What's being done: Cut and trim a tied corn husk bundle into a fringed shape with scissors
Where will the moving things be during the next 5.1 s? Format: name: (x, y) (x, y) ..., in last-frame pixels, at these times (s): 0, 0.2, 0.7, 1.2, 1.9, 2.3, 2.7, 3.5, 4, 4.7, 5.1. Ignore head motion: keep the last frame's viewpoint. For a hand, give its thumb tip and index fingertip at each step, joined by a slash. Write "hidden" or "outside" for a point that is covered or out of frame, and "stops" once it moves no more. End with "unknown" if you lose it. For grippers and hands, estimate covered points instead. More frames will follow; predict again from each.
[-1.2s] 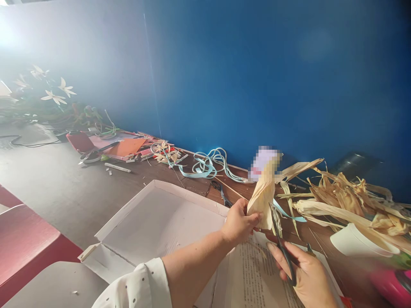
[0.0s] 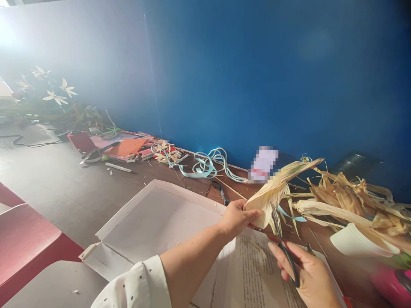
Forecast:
tied corn husk bundle: (272, 193) (273, 194) (278, 193) (279, 194) (278, 194) (281, 197) (281, 196) (280, 196) (279, 196) (280, 199) (275, 192)
left hand: (266, 211)/(257, 213) (265, 211)/(257, 212) (259, 205)/(253, 207) (258, 203)/(252, 205) (259, 205)/(253, 206) (264, 211)/(254, 211) (265, 211)/(255, 211) (264, 215)/(257, 214) (266, 218)/(256, 215) (266, 221)/(257, 218) (261, 216)/(254, 213)
right hand: (270, 252)/(270, 252) (270, 252)/(268, 245) (273, 253)/(269, 253) (270, 250)/(266, 243) (272, 252)/(266, 246) (272, 249)/(269, 242) (273, 249)/(268, 241) (272, 251)/(271, 245) (273, 248)/(274, 252) (276, 248)/(274, 249) (269, 252)/(265, 238)

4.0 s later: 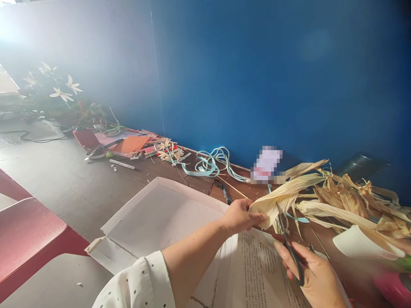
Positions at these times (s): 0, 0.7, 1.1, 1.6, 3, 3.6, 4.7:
tied corn husk bundle: (283, 196) (284, 199) (279, 192) (273, 187) (270, 189) (260, 191) (261, 194)
black-handled scissors: (286, 240) (287, 240) (283, 241) (276, 245) (277, 245) stops
left hand: (269, 217)/(259, 215) (269, 220)/(260, 218) (264, 215)/(257, 212) (261, 213)/(256, 208) (262, 213)/(256, 208) (259, 215)/(256, 208) (262, 220)/(262, 214)
right hand: (276, 247)/(277, 251) (279, 247)/(276, 248) (271, 251)/(267, 237) (266, 256)/(258, 236) (267, 253)/(261, 243) (269, 251)/(263, 242) (269, 254)/(265, 239)

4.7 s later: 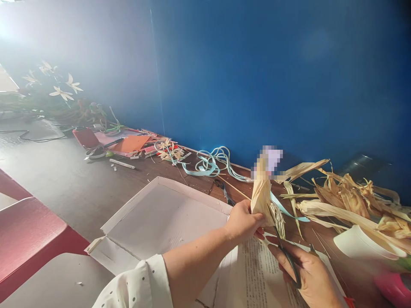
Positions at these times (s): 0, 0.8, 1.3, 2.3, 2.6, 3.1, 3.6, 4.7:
tied corn husk bundle: (261, 194) (263, 197) (260, 201) (259, 203) (262, 206) (263, 208) (263, 208) (266, 211)
black-handled scissors: (281, 245) (282, 245) (281, 246) (284, 248) (286, 250) (289, 251) (289, 252) hidden
left hand: (263, 220)/(263, 214) (268, 223)/(267, 219) (264, 207)/(259, 211) (264, 216)/(264, 216) (268, 222)/(270, 222) (270, 224)/(272, 224) (272, 224)/(272, 225) (274, 226)/(272, 227)
right hand: (270, 254)/(265, 239) (271, 249)/(267, 241) (272, 249)/(267, 240) (273, 250)/(271, 252) (273, 250)/(274, 253) (275, 249)/(281, 265) (274, 251)/(281, 265) unknown

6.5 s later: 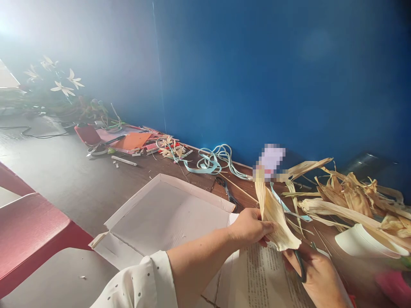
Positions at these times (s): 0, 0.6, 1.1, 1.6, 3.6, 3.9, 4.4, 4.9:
tied corn husk bundle: (271, 212) (272, 212) (268, 208) (279, 220) (249, 185) (248, 185) (257, 190) (257, 190)
black-handled scissors: hidden (297, 255) (317, 237) (316, 237) (289, 242) (283, 244) stops
left hand: (278, 227)/(275, 228) (278, 227)/(274, 227) (272, 220)/(271, 220) (282, 235)/(278, 236) (263, 202)/(260, 203) (263, 204)/(259, 202) (267, 212)/(265, 211) (268, 212)/(264, 211)

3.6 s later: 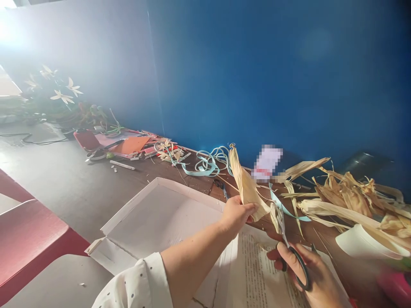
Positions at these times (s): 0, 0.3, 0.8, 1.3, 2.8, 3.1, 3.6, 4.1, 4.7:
tied corn husk bundle: (245, 187) (245, 187) (253, 191) (253, 192) (260, 192) (260, 192) (260, 192) (270, 196) (270, 198)
left hand: (260, 204)/(257, 205) (260, 205)/(256, 204) (263, 213)/(262, 213) (265, 214)/(262, 213) (262, 215)/(258, 213) (263, 215)/(258, 214) (262, 214)/(258, 214) (268, 220)/(261, 220) (272, 222)/(266, 223)
right hand: (279, 244)/(273, 244) (271, 249)/(266, 253) (272, 251)/(265, 242) (273, 249)/(269, 250) (270, 251)/(265, 240) (272, 247)/(266, 243) (271, 250)/(266, 242) (272, 249)/(266, 239) (274, 246)/(272, 247)

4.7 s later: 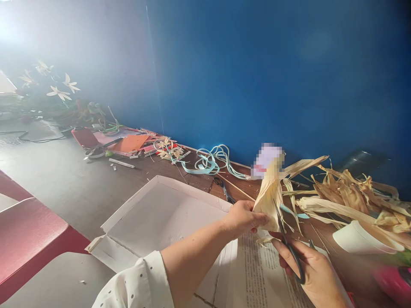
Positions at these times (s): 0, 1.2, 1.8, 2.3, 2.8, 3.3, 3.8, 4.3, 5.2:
tied corn husk bundle: (270, 195) (277, 192) (279, 191) (280, 191) (279, 190) (267, 182) (277, 182) (274, 182) (272, 182)
black-handled scissors: (285, 240) (285, 239) (284, 239) (284, 239) (284, 241) (276, 243) stops
left hand: (272, 219)/(266, 220) (265, 214)/(258, 214) (263, 212)/(258, 211) (264, 212)/(258, 212) (262, 211)/(257, 209) (260, 210)/(254, 204) (263, 212)/(257, 206) (264, 210)/(257, 205) (263, 208)/(256, 204)
right hand: (273, 242)/(271, 244) (274, 243)/(271, 245) (274, 243)/(272, 245) (275, 242)/(271, 243) (272, 244)/(267, 236) (267, 247)/(260, 237) (265, 246)/(260, 239) stops

